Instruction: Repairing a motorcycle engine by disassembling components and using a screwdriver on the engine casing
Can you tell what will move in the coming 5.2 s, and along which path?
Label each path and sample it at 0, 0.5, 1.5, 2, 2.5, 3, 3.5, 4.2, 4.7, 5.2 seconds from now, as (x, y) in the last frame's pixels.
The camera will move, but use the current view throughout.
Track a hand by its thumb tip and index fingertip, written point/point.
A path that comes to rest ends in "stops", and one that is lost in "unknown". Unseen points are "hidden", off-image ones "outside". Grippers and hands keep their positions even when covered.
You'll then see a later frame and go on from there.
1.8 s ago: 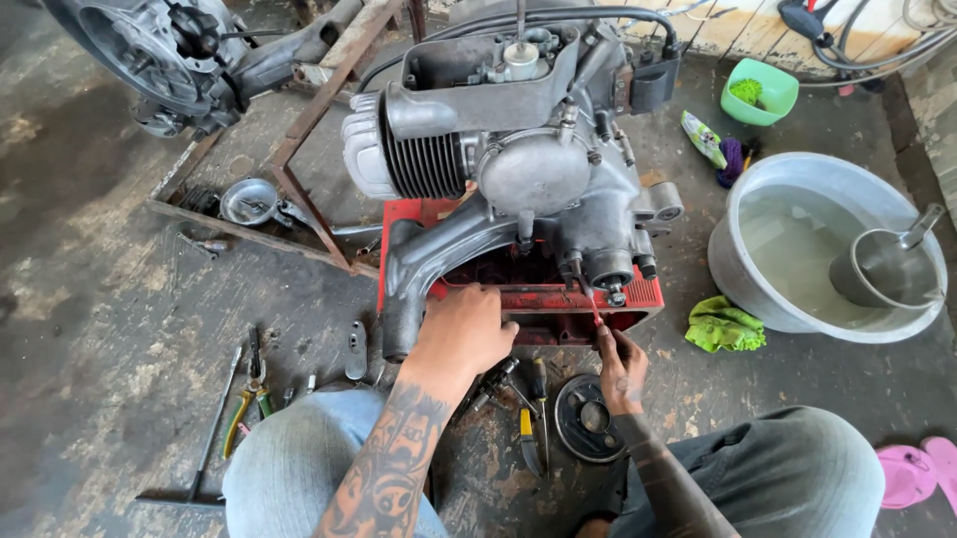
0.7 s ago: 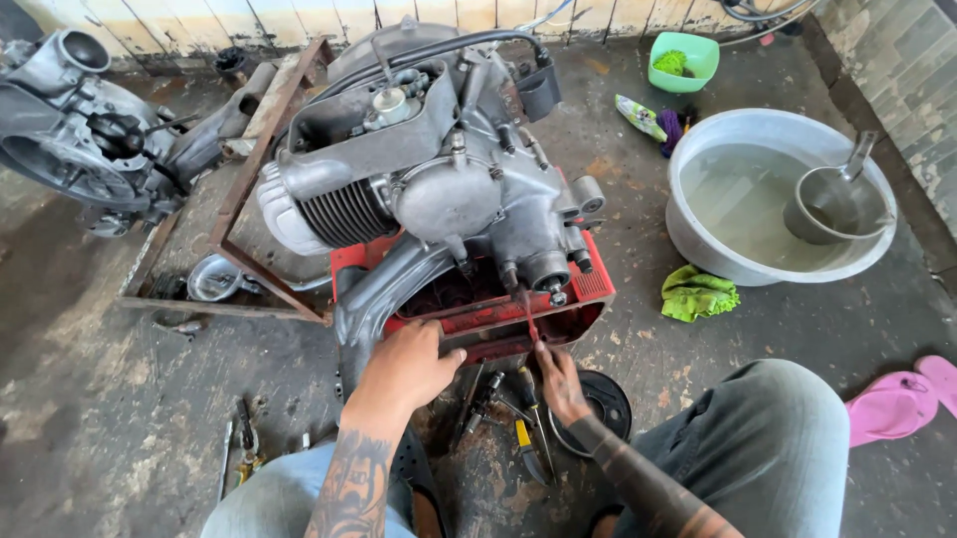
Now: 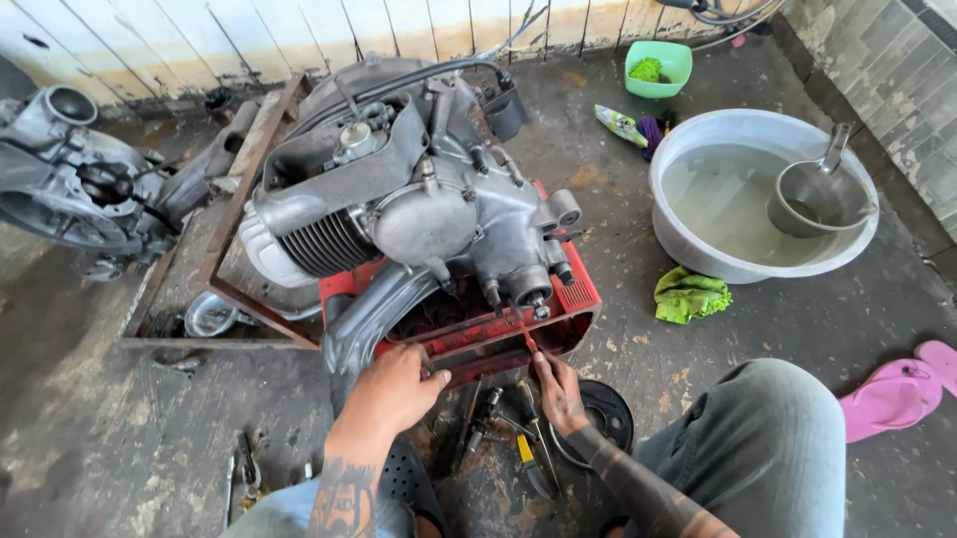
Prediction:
small red-handled brush: (528, 338) (522, 331) (521, 329) (520, 337) (520, 328) (517, 331) (524, 329) (518, 319) (534, 324) (507, 346)
left hand: (443, 379)/(422, 376) (442, 378)/(422, 377) (440, 380)/(421, 379) (441, 381)/(420, 379) (439, 380)/(422, 379) (438, 382)/(419, 383) (436, 383)/(418, 384) (423, 376)/(406, 372) (416, 374)/(400, 371) (409, 372)/(393, 368)
right hand: (537, 354)/(528, 371) (535, 349)/(529, 371) (530, 349)/(521, 360) (516, 351)/(522, 350) (520, 341)/(518, 348) (512, 343)/(521, 339) (528, 343)/(528, 345) (541, 335)/(546, 346) (548, 335)/(550, 350) (528, 363)/(526, 376)

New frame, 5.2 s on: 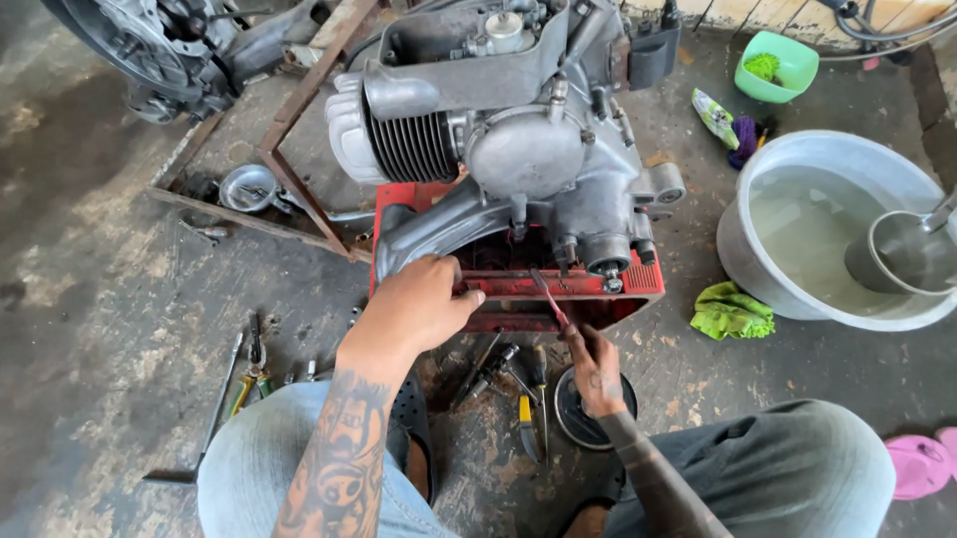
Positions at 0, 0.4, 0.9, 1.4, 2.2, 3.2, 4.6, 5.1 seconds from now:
small red-handled brush: (555, 306) (543, 309) (565, 309) (644, 326) (651, 316) (731, 238) (631, 230) (715, 181)
left hand: (474, 302)/(452, 294) (437, 290)/(421, 292) (450, 300)/(429, 298) (494, 294)/(474, 289) (541, 311)/(525, 299) (538, 345)/(511, 304) (571, 310)/(560, 239) (566, 314)/(558, 241)
right hand: (573, 329)/(563, 341) (564, 345)/(560, 323) (584, 345)/(572, 315) (647, 346)/(635, 328) (685, 347)/(666, 319) (775, 253)/(765, 243) (692, 238)/(668, 221) (758, 206)/(744, 191)

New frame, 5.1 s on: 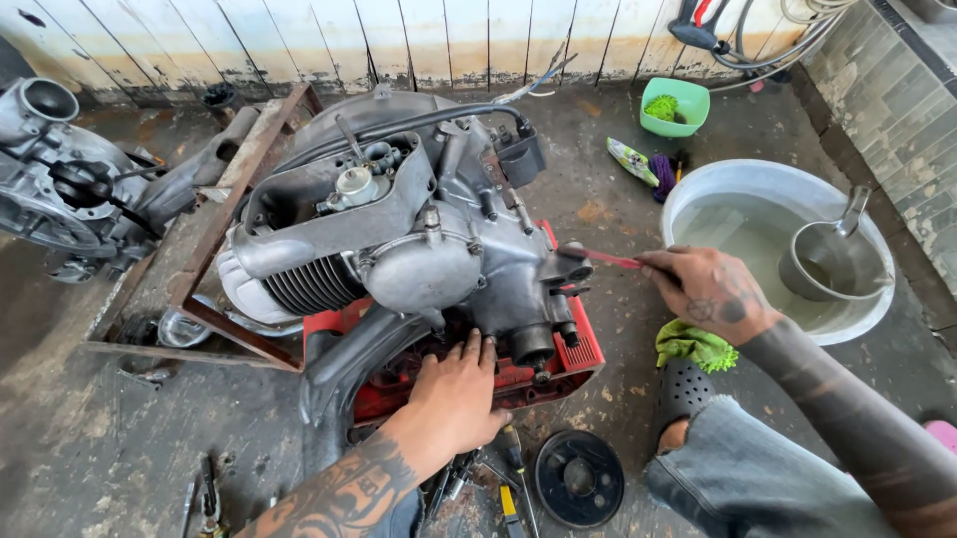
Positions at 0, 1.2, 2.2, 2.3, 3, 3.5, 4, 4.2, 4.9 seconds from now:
small red-handled brush: (610, 259) (573, 306) (554, 316) (580, 287) (574, 279) (539, 316) (578, 279) (546, 306) (584, 277)
right hand: (653, 278)/(639, 263) (614, 311)/(604, 304) (603, 317)/(600, 306) (611, 302)/(611, 288) (604, 295)/(606, 282) (584, 316)/(578, 304) (608, 297)/(605, 285) (591, 314)/(584, 301) (610, 297)/(610, 283)

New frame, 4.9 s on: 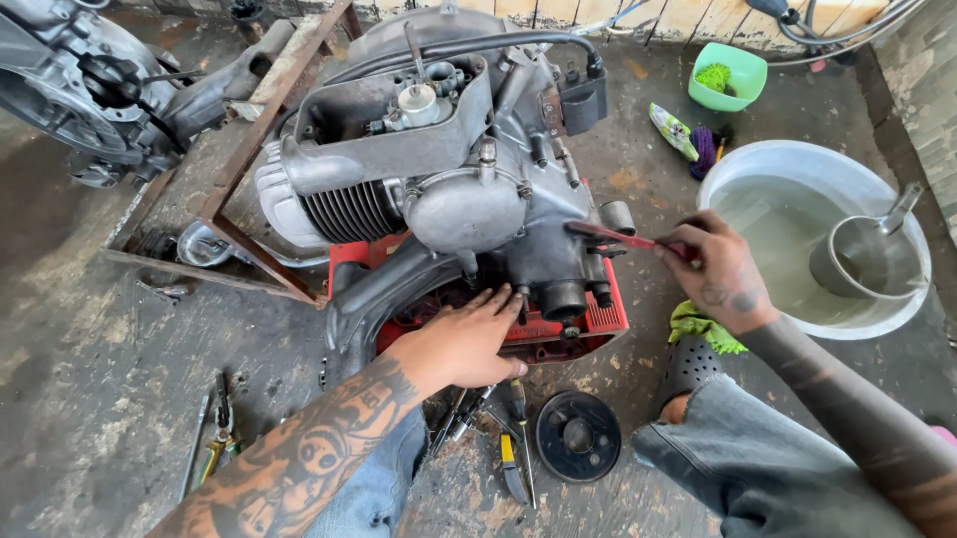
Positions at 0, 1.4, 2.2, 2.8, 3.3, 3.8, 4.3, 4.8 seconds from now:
small red-handled brush: (625, 239) (607, 223) (557, 242) (568, 244) (619, 234) (658, 221) (633, 232) (639, 229)
left hand: (522, 366)/(515, 297) (520, 377)/(510, 304) (523, 391)/(514, 308) stops
right hand: (650, 262)/(651, 248) (643, 229)/(640, 214) (602, 244)/(593, 240) (612, 257)/(604, 249) (657, 249)/(646, 234) (689, 236)/(681, 223) (677, 238)/(667, 225) (683, 236)/(677, 231)

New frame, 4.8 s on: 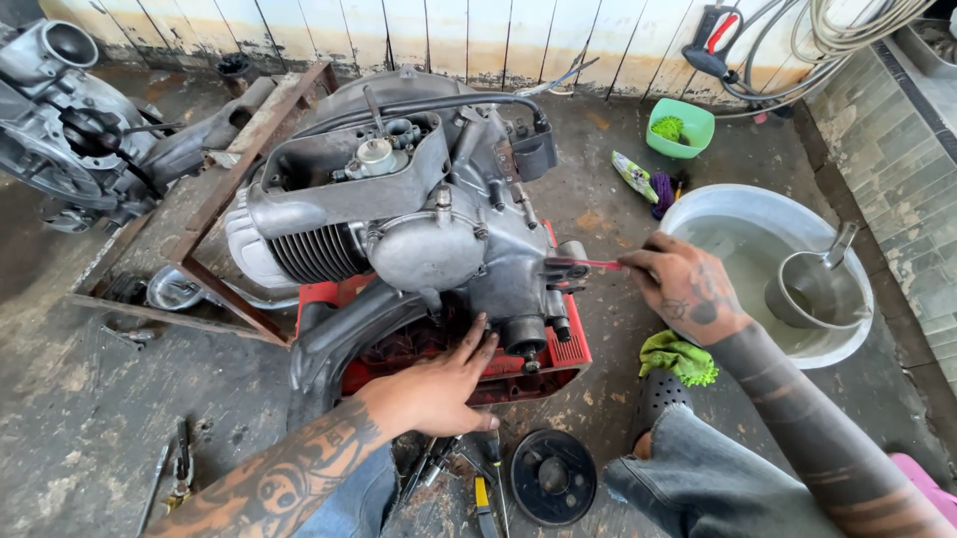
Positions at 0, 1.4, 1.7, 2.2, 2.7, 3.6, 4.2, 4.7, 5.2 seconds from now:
small red-handled brush: (595, 265) (548, 317) (550, 310) (577, 270) (544, 313) (605, 301) (608, 299) (548, 313) (542, 314)
left hand: (490, 421)/(490, 336) (486, 435)/(485, 344) (487, 432)/(486, 336) (489, 430)/(488, 337) (494, 423)/(492, 346) (499, 418)/(494, 344) (501, 423)/(498, 342) (503, 420)/(497, 354) (498, 415)/(495, 352)
right hand: (635, 271)/(629, 266) (590, 314)/(582, 303) (591, 313)/(579, 298) (606, 290)/(594, 276) (589, 314)/(580, 303) (626, 310)/(623, 298) (630, 312)/(624, 302) (584, 307)/(580, 298) (579, 301)/(574, 298)

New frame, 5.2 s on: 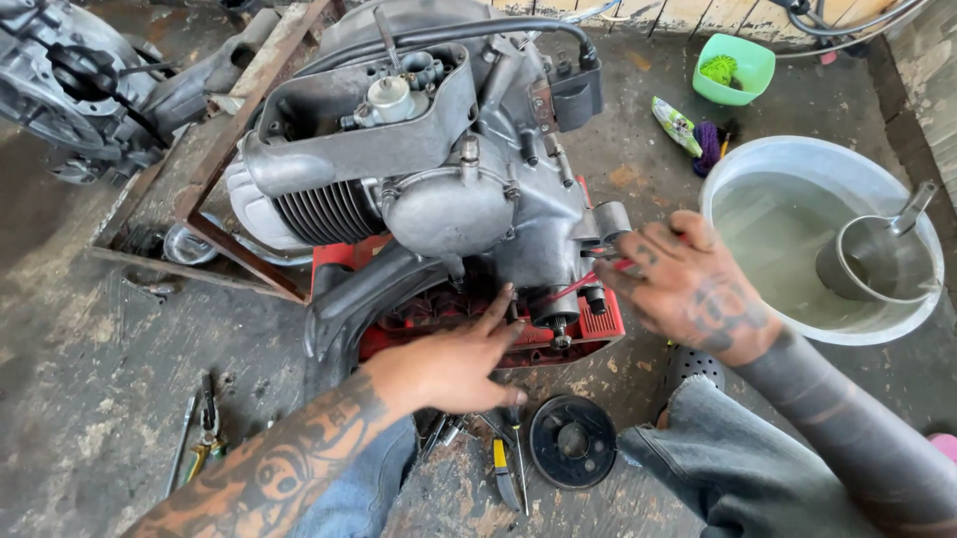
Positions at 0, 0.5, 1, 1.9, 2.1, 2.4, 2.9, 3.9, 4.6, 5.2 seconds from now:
small red-handled brush: (573, 287) (549, 295) (570, 284) (645, 283) (644, 279) (677, 265) (704, 257) (639, 226) (598, 215) (566, 173)
left hand: (520, 395)/(518, 325) (482, 370)/(480, 336) (491, 378)/(487, 336) (494, 362)/(481, 303) (499, 345)/(485, 299) (516, 371)/(507, 296) (509, 375)/(508, 300) (513, 381)/(508, 298) (521, 371)/(510, 298) (525, 372)/(505, 300)
right hand: (616, 274)/(610, 270) (562, 330)/(571, 280) (614, 278)/(603, 270) (672, 294)/(669, 279) (670, 294)/(660, 277) (700, 281)/(695, 266) (728, 273)/(719, 261) (674, 253)/(659, 233) (627, 236)/(615, 224) (584, 237)/(582, 204)

